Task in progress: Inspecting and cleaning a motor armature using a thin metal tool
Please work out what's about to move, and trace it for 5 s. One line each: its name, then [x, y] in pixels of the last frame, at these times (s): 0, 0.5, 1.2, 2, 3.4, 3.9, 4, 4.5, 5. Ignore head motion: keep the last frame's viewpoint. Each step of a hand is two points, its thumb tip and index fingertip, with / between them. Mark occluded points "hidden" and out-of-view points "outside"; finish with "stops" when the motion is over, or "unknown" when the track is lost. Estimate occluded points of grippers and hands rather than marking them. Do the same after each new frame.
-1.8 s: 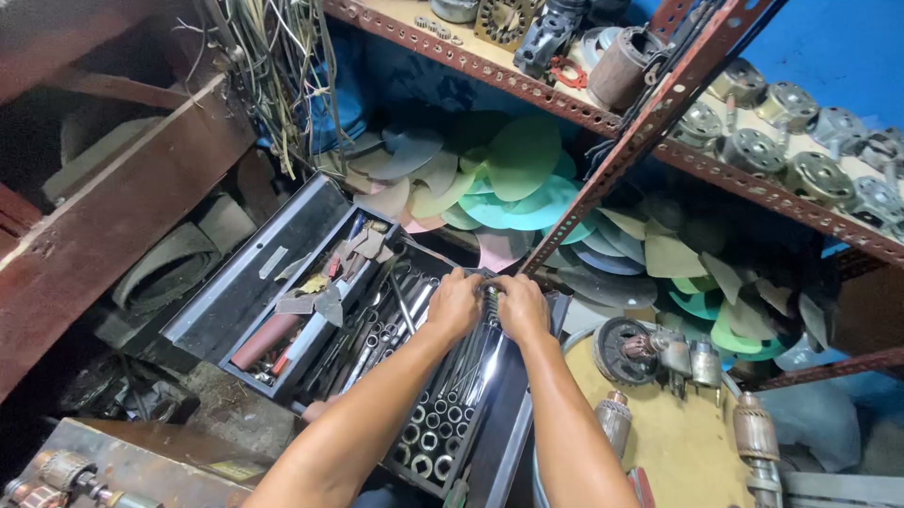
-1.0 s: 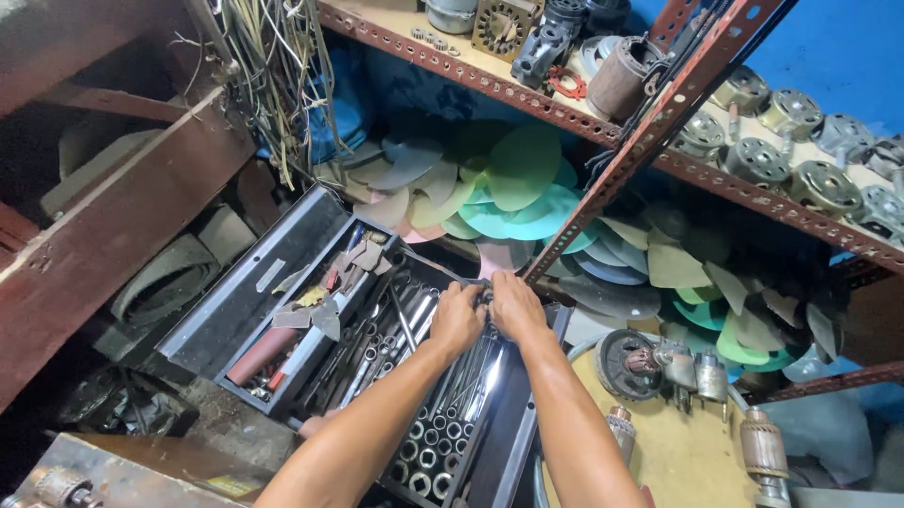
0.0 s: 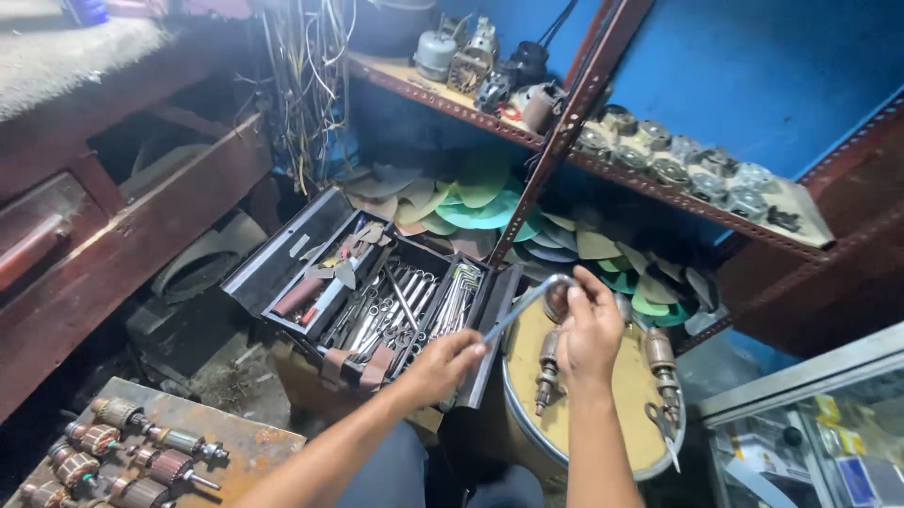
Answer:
large L-shaped hex key: [520, 306] [524, 478] [559, 438] [517, 480] [466, 407] [347, 359] [322, 339] [294, 291] [305, 301]
red utility knife: [588, 408] [588, 408] [588, 408] [588, 408] [593, 410] [417, 349] [379, 343] [338, 245] [330, 270]
left hand: [481, 355]/[485, 354] [474, 502]/outside [465, 459]/[465, 499] outside [424, 460]/[420, 492] [334, 406]/[342, 431] [309, 396]/[320, 419] [286, 341]/[295, 362] [292, 354]/[302, 373]
right hand: [571, 289]/[580, 268] [576, 408]/[569, 402] [512, 452]/[505, 428] [572, 429]/[551, 417] [593, 437]/[599, 414] [416, 379]/[420, 366] [379, 360]/[382, 345] [318, 270]/[331, 264] [343, 277]/[330, 279]

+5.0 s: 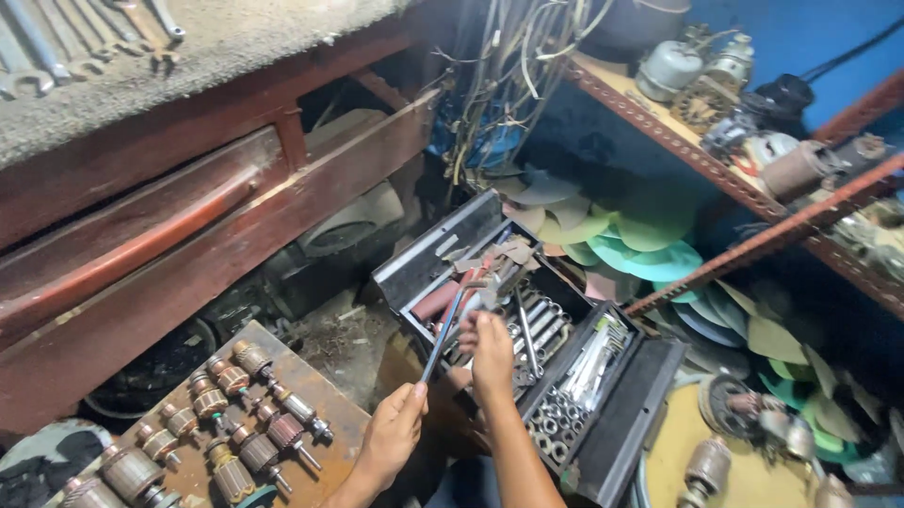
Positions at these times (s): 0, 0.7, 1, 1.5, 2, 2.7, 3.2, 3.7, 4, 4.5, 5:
large L-shaped hex key: [442, 334] outside outside outside outside outside outside outside outside outside outside
dark-handled scissors: outside outside outside outside [693, 503] [661, 450] stops
copper-wound motor armature: [833, 495] [833, 495] [833, 495] [833, 495] [833, 495] [833, 495] [833, 495] [833, 495] [833, 495] [833, 495] outside
left hand: [417, 389]/[422, 414] outside outside outside outside [659, 506]/[642, 507] outside outside outside outside outside
right hand: [485, 318]/[469, 314] outside outside outside outside [677, 507]/[665, 495] outside outside outside outside outside

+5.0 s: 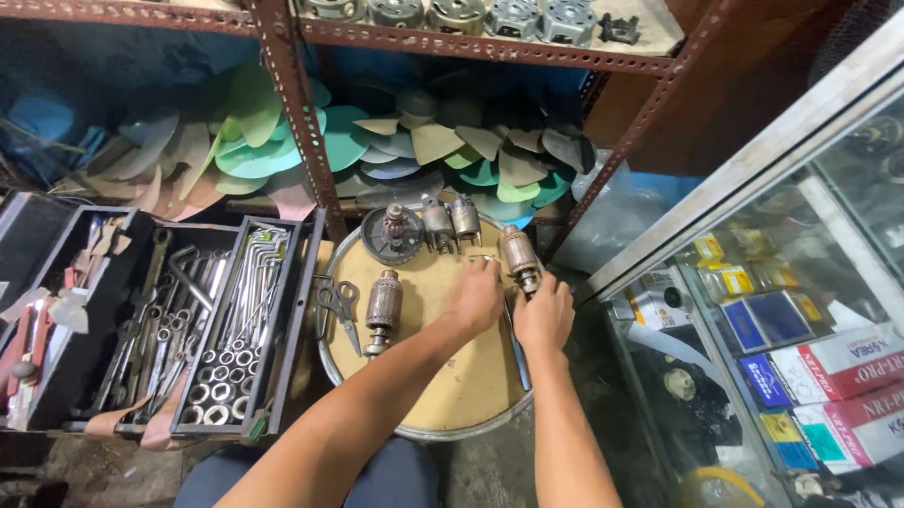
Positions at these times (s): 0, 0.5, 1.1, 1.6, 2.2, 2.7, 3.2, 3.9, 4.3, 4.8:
large L-shaped hex key: [510, 325] [510, 316] [505, 323] [503, 306] [518, 292] [522, 281] [525, 277] [524, 286] stops
copper-wound motor armature: [520, 258] [530, 266] [405, 356] [413, 316] stops
left hand: [497, 289]/[494, 275] [506, 283]/[499, 275] [439, 315]/[435, 290] [452, 307]/[447, 294] [519, 293]/[503, 261] [521, 294]/[508, 253] [515, 299]/[514, 261] [508, 310]/[512, 279] [430, 360]/[437, 330] [242, 418]/[249, 399]
right hand: [519, 294]/[543, 278] [523, 293]/[539, 292] [415, 360]/[426, 351] [491, 356]/[498, 344] [527, 332]/[529, 320] [530, 323]/[537, 316] [530, 335]/[533, 319] [531, 350]/[532, 331] [445, 363]/[451, 341] [272, 402]/[277, 380]

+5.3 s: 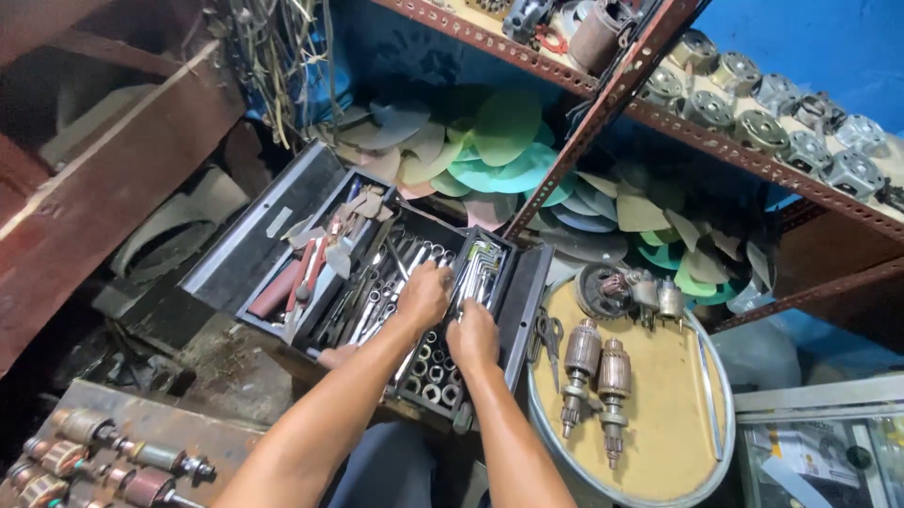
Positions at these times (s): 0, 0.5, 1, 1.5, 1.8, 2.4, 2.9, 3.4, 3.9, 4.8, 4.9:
medium L-shaped hex key: hidden [481, 273] [474, 293] [520, 443] outside outside outside outside outside outside [701, 494]
left hand: [450, 286]/[450, 283] [476, 261]/[475, 251] [479, 261]/[480, 239] [473, 407]/[478, 402] outside/[549, 495] outside/[564, 483] [556, 499]/[554, 478] outside outside [650, 431]/[652, 420] [664, 423]/[664, 417]
right hand: [457, 322]/[460, 311] [459, 309]/[469, 304] [470, 340]/[477, 329] [566, 473]/[555, 454] outside outside outside outside outside outside outside

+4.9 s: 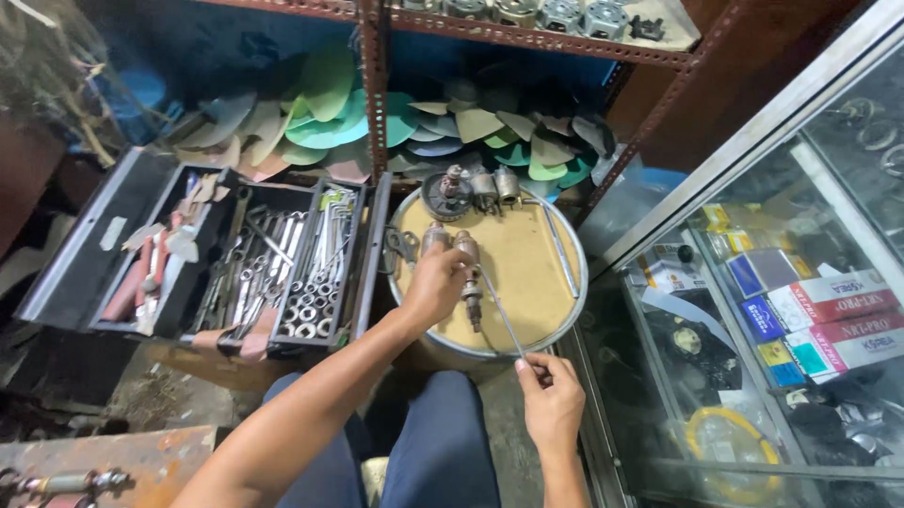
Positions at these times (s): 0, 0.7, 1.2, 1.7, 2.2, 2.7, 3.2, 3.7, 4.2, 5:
medium L-shaped hex key: [500, 310] [547, 259] [547, 243] stops
left hand: [469, 272]/[470, 268] [528, 244]/[529, 235] [538, 250]/[533, 239] [539, 247]/[535, 224] [544, 239]/[538, 216] [544, 238]/[536, 212] [546, 241]/[537, 215] [542, 268]/[540, 250] [404, 313]/[407, 300] [328, 213]/[324, 213]
right hand: [522, 368]/[526, 360] [558, 299]/[558, 298] [556, 278]/[553, 277] [560, 268]/[555, 268] [557, 272]/[562, 256] [556, 271]/[560, 256] [556, 268]/[560, 257] [541, 287]/[549, 272] [417, 322]/[420, 310] [334, 247]/[334, 237]

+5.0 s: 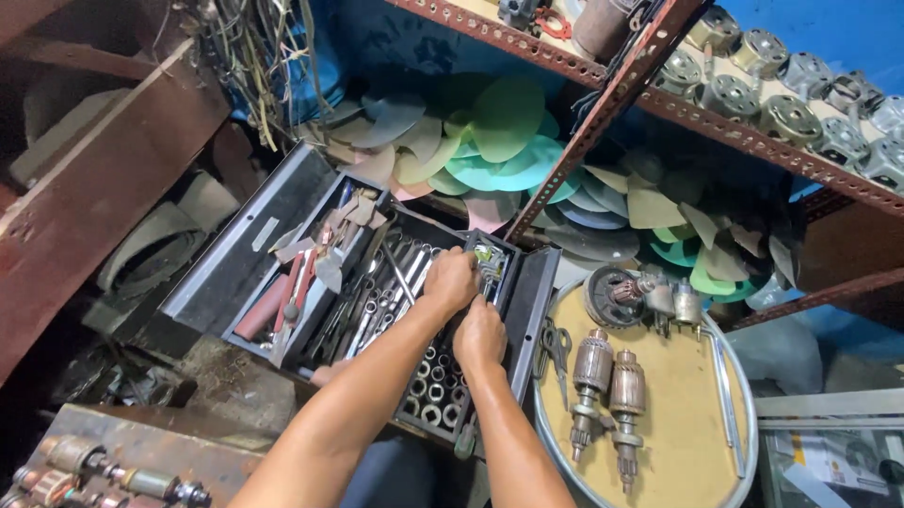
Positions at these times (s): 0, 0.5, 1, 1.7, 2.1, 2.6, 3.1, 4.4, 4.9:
thin L-shaped hex key: hidden [489, 283] [484, 272] outside outside outside outside outside outside
left hand: [479, 275]/[472, 271] [484, 270]/[480, 262] [491, 252]/[493, 236] outside outside outside outside outside outside
right hand: [475, 318]/[475, 303] [477, 313]/[484, 306] [478, 302]/[480, 300] outside outside outside outside outside outside

